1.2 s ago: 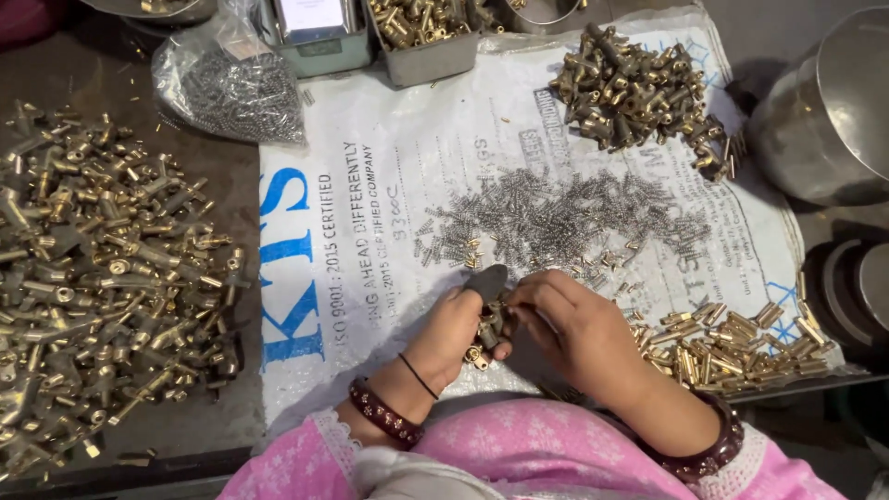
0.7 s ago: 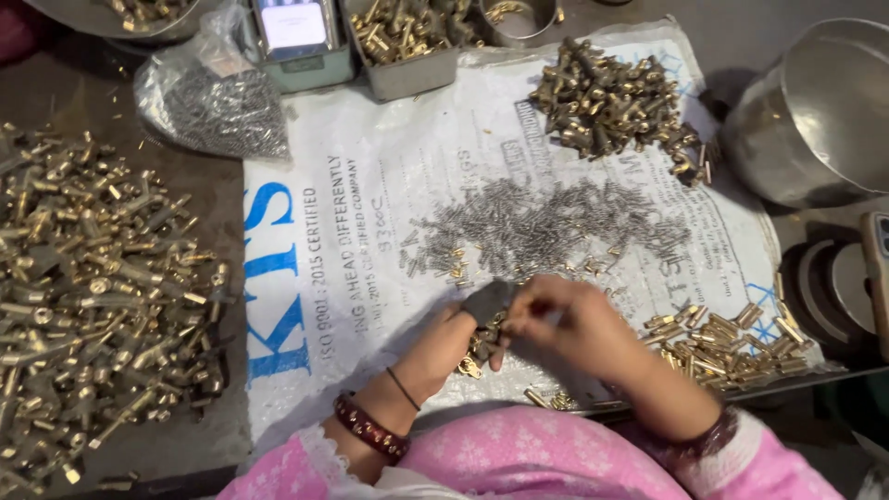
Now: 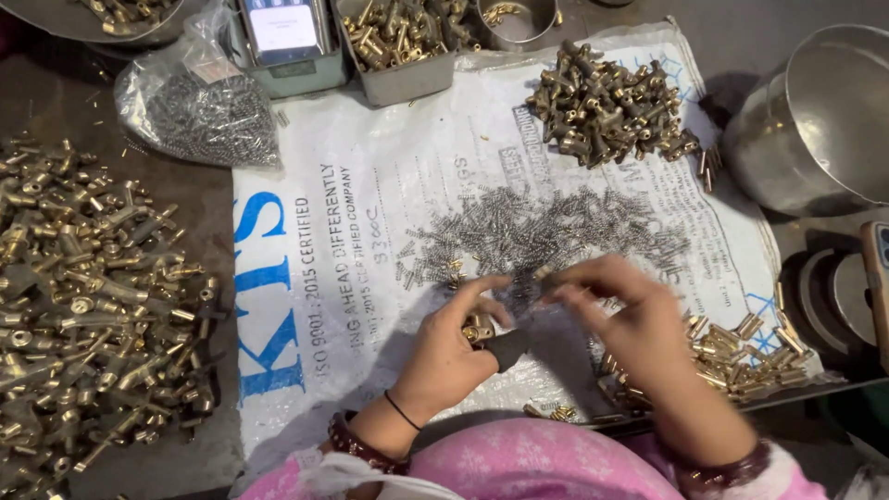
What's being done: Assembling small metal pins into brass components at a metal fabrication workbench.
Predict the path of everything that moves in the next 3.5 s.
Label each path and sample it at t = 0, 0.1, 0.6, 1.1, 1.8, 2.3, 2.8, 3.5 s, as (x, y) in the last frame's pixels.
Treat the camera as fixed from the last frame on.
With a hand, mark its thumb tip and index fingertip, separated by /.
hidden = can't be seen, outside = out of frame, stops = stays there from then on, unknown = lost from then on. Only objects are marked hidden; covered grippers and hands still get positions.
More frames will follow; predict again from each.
bunch of brass components: (476, 329) (476, 332) (482, 331) (486, 348) (484, 343) (488, 358) (486, 352) (468, 378)
brass component: (546, 279) (514, 320) (494, 318) (506, 344) (507, 333) (511, 350) (500, 348) hidden
small brass pin: hidden hidden hidden hidden hidden (555, 326) (520, 335) hidden
left hand: (523, 342)/(512, 297) (509, 346)/(511, 291) (508, 340)/(519, 317) (516, 367)/(527, 343) (500, 362)/(524, 344) (524, 374)/(523, 364) (514, 372)/(520, 353) (501, 343)/(520, 353)
right hand: (566, 301)/(561, 281) (542, 315)/(534, 293) (588, 291)/(572, 272) (536, 342)/(530, 329) (657, 325)/(651, 305) (567, 333)/(558, 312) (522, 347)/(523, 329) (663, 237)/(658, 227)

